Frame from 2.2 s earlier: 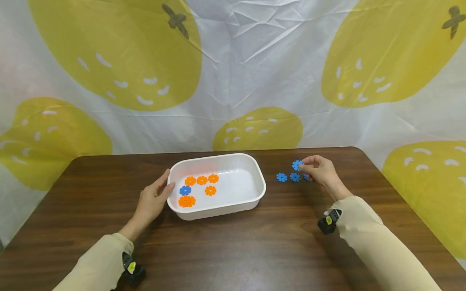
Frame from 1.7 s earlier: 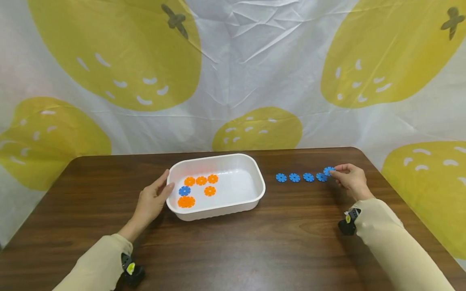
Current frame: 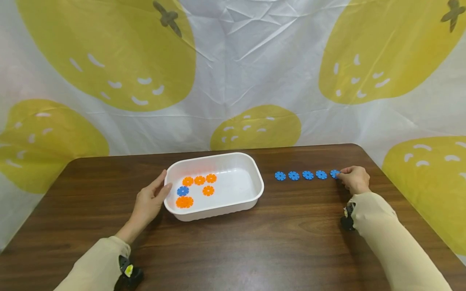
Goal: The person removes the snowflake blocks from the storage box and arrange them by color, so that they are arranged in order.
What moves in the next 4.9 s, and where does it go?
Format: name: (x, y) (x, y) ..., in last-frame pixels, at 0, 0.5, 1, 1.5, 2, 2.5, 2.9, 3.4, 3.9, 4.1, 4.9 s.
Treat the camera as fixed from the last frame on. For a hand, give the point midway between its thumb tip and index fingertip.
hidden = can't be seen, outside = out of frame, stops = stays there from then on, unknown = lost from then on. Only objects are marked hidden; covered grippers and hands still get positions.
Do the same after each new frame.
right hand: (335, 174) (334, 173) (311, 161) (266, 157) (220, 169) (198, 181) (192, 185) (191, 188) stops

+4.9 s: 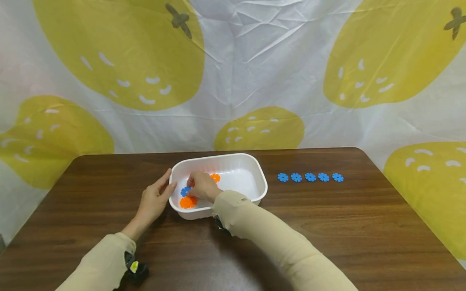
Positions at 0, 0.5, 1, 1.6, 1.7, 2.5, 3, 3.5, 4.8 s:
blue snowflake block: (186, 192) (186, 191) (186, 191) (201, 179) (206, 175) (273, 159) (325, 164) (348, 173) (354, 177)
right hand: (194, 188) (194, 188) (195, 187) (208, 176) (213, 172) (277, 157) (325, 162) (346, 172) (350, 178)

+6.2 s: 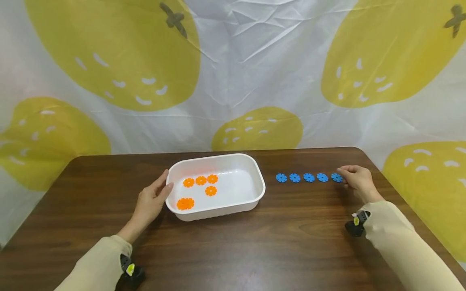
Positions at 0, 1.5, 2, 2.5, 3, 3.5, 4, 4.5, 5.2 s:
orange snowflake block: (183, 204) (183, 204) (183, 204) (182, 204) (182, 203) (183, 201) (184, 196) (202, 182) (268, 165)
right hand: (334, 168) (191, 194) (190, 198) (190, 199) (190, 199) (191, 197) (192, 190) (209, 179) (272, 163)

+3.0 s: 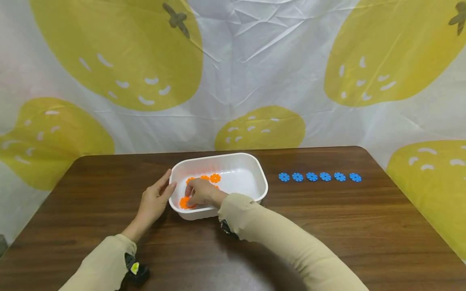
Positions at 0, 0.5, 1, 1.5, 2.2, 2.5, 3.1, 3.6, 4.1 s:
orange snowflake block: (185, 202) (186, 201) (187, 195) (205, 181) (271, 164) (284, 175) (287, 189) stops
right hand: (193, 198) (194, 196) (195, 190) (212, 178) (274, 162) (288, 173) (290, 185) stops

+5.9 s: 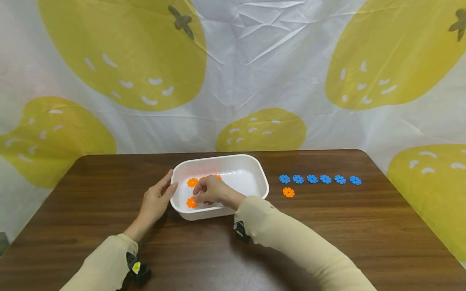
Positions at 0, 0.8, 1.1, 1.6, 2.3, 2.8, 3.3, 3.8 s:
orange snowflake block: (192, 202) (192, 203) (191, 202) (192, 202) (192, 202) (192, 198) (211, 185) (251, 169)
right hand: (200, 196) (199, 200) (199, 198) (199, 199) (200, 198) (201, 192) (217, 181) (255, 167)

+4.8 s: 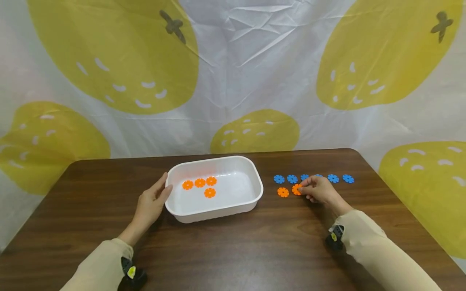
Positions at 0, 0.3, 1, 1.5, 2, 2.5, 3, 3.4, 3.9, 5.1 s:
right hand: (299, 185) (298, 187) (299, 189) (295, 181) (250, 169) (220, 183) (217, 189) (216, 190) (216, 191) (217, 184)

